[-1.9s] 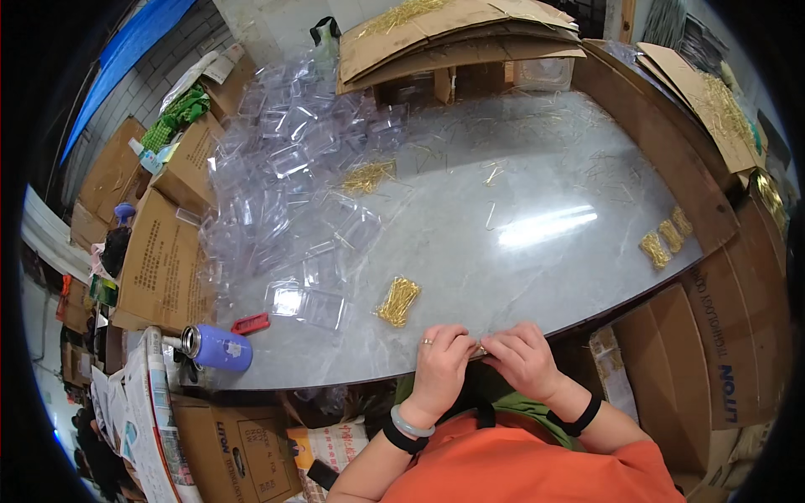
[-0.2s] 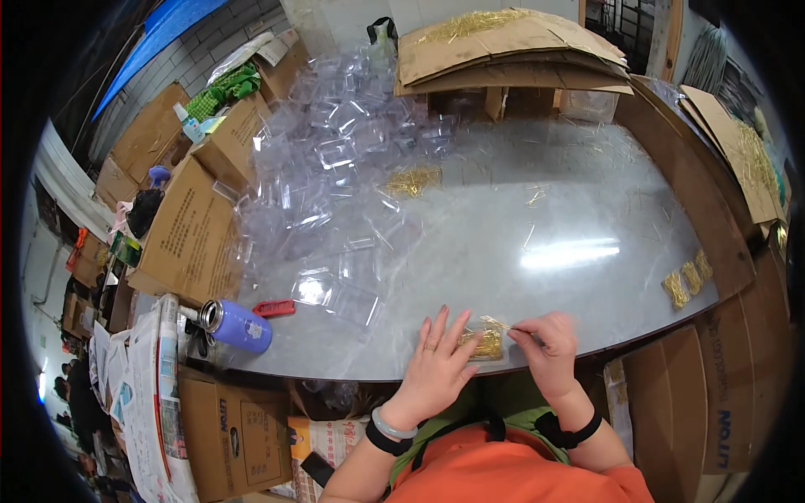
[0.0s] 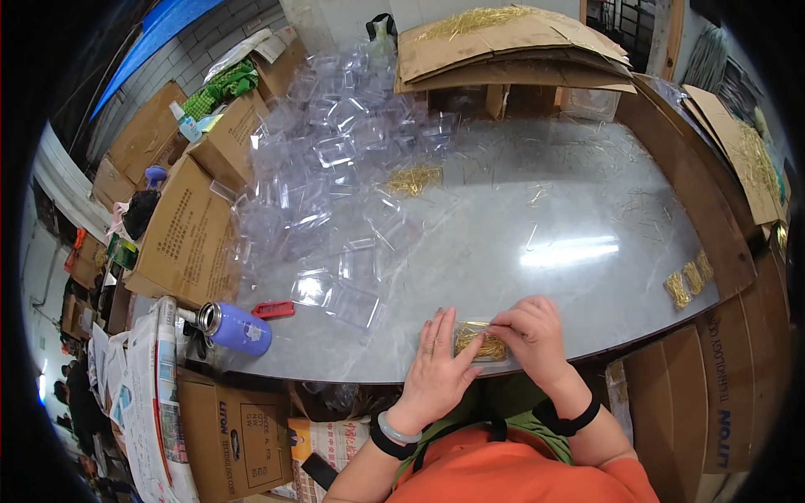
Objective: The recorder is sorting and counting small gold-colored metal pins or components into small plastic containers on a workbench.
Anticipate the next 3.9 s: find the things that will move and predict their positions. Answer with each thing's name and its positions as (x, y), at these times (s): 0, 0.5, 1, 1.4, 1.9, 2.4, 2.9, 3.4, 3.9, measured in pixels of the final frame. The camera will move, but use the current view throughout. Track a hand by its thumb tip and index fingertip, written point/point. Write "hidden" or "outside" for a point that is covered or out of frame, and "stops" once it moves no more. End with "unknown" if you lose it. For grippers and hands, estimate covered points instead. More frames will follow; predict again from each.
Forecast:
clear plastic box filled with gold pins: (479, 342) (481, 344) (483, 342) (483, 344) (484, 343) (482, 343) (471, 338) (639, 312) (654, 300)
left hand: (476, 368)/(480, 335) (475, 369)/(480, 336) (480, 369)/(470, 323) (480, 369)/(471, 329) (478, 362)/(470, 321) (475, 358)/(473, 322) (460, 352)/(448, 309) (454, 353)/(438, 314) (457, 356)/(442, 318)
right hand: (493, 330)/(499, 324) (496, 336)/(497, 319) (494, 359)/(510, 314) (489, 359)/(499, 322) (504, 331)/(500, 323) (490, 356)/(492, 317) (479, 362)/(485, 321) (631, 329)/(654, 312) (642, 310)/(673, 295)

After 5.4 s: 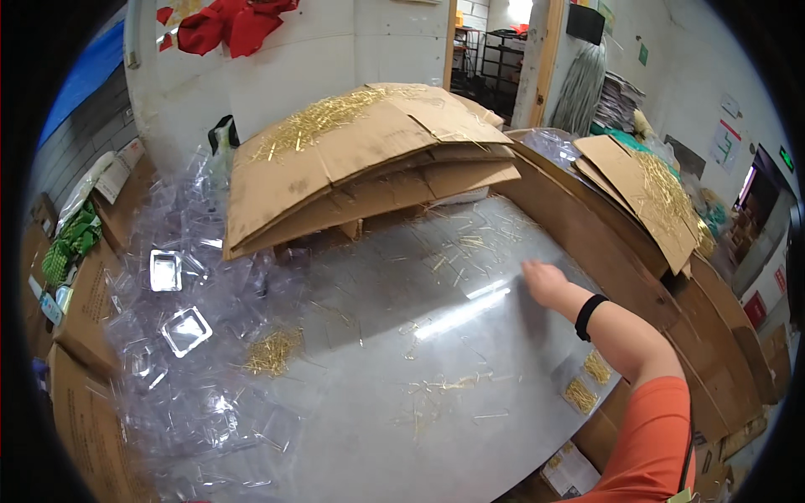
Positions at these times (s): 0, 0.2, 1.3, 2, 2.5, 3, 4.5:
loose scatter of gold pins: (450, 390) (450, 390) (450, 390) (450, 390) (450, 390) (450, 390) (414, 345)
right hand: (529, 285)/(523, 276) (503, 304)/(504, 303) (459, 238)/(467, 228) (471, 244)/(460, 229) (447, 251)/(437, 237) (478, 222)/(472, 209) (355, 342)/(349, 312)

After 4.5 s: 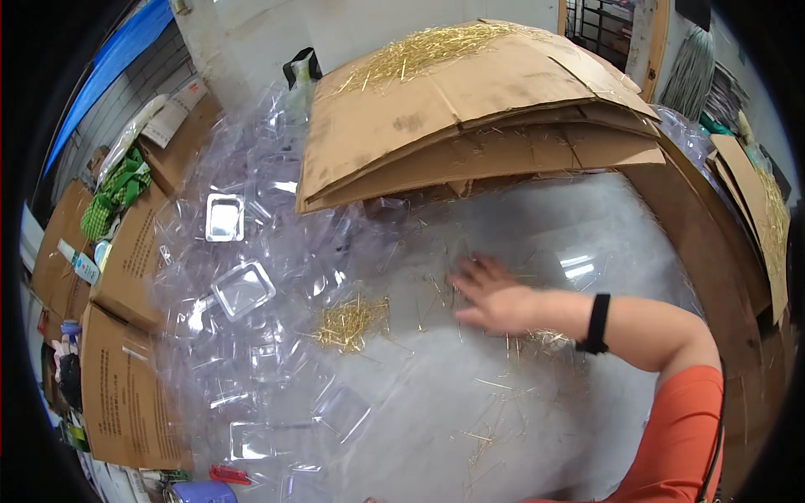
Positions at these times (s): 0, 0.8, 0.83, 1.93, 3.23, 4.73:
loose scatter of gold pins: (526, 334) (461, 424) (444, 433) stops
left hand: outside outside/(398, 494) outside/(399, 494) outside/(408, 486) outside/(395, 483) outside/(455, 483)
right hand: (457, 316)/(454, 277) (489, 377)/(483, 326) (492, 370)/(486, 318) (475, 493)/(496, 449) outside/(460, 494) (473, 470)/(449, 458)

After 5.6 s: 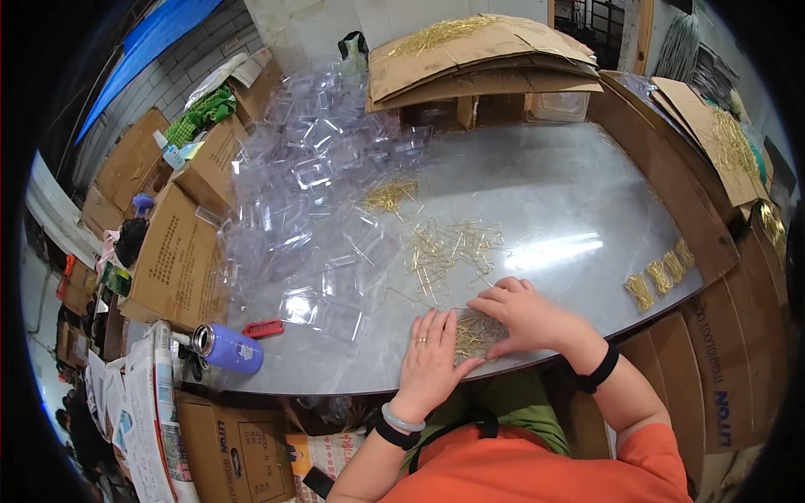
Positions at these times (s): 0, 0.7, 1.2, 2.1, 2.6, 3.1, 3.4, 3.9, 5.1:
bunch of gold pins: (474, 333) (471, 336) (470, 345) (470, 339) (466, 341) (467, 336) (452, 343) (454, 343) (452, 334)
left hand: (477, 359)/(451, 313) (476, 362)/(442, 313) (472, 367)/(463, 325) (478, 359)/(461, 323) (476, 359)/(462, 322) (460, 353)/(456, 313) (447, 367)/(441, 310) (450, 359)/(444, 315) (429, 346)/(425, 315)
right hand: (491, 335)/(473, 309) (511, 351)/(501, 322) (489, 356)/(484, 321) (486, 331)/(462, 309) (501, 330)/(493, 325) (486, 339)/(475, 323) (473, 356)/(468, 325) (466, 364)/(456, 323) (469, 358)/(462, 318)

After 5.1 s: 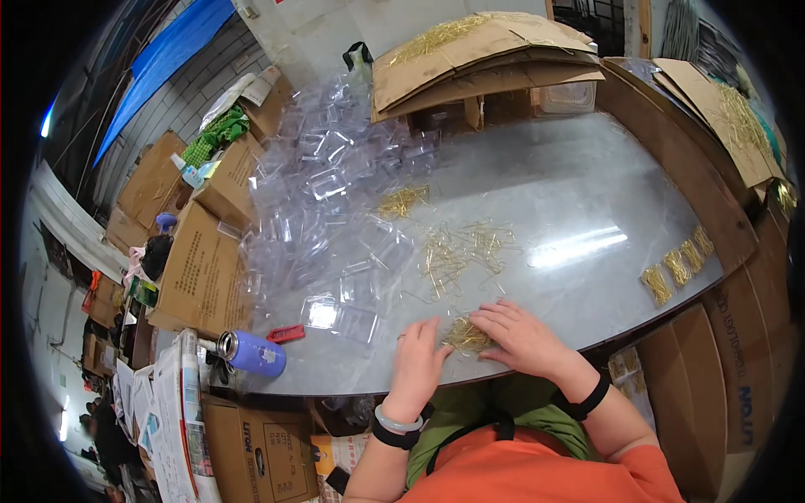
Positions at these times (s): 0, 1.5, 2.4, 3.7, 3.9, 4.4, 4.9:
bunch of gold pins: (465, 334) (470, 340) (489, 337) (494, 324) (493, 328) (501, 335) (498, 328)
left hand: (444, 346)/(439, 317) (468, 362)/(458, 330) (481, 355)/(476, 319) (491, 345)/(482, 314) (493, 348)/(483, 314) (495, 355)/(495, 317) (490, 352)/(491, 319)
right hand: (483, 358)/(475, 318) (483, 353)/(478, 319) (489, 350)/(490, 323) (510, 374)/(503, 354) (515, 371)/(504, 354) (509, 315)/(505, 308) (529, 339)/(526, 327)

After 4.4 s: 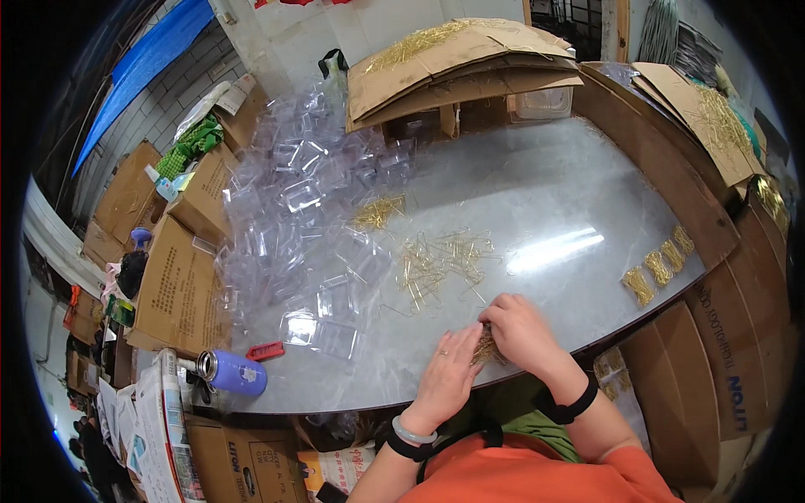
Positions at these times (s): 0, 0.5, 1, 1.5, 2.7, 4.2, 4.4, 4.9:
bunch of gold pins: (484, 345) (481, 338) (475, 335) (473, 339) (471, 341) (460, 348) (460, 346) (465, 341)
left hand: (479, 364)/(477, 327) (474, 361)/(473, 328) (463, 361)/(463, 324) (465, 362)/(462, 321) (468, 363)/(456, 320) (449, 378)/(432, 359) (445, 366)/(435, 355) (453, 367)/(439, 342)
right hand: (491, 323)/(486, 317) (513, 347)/(509, 335) (504, 347)/(509, 341) (497, 340)/(492, 327) (496, 352)/(492, 338) (472, 353)/(468, 326) (474, 362)/(463, 327) (478, 359)/(475, 331)

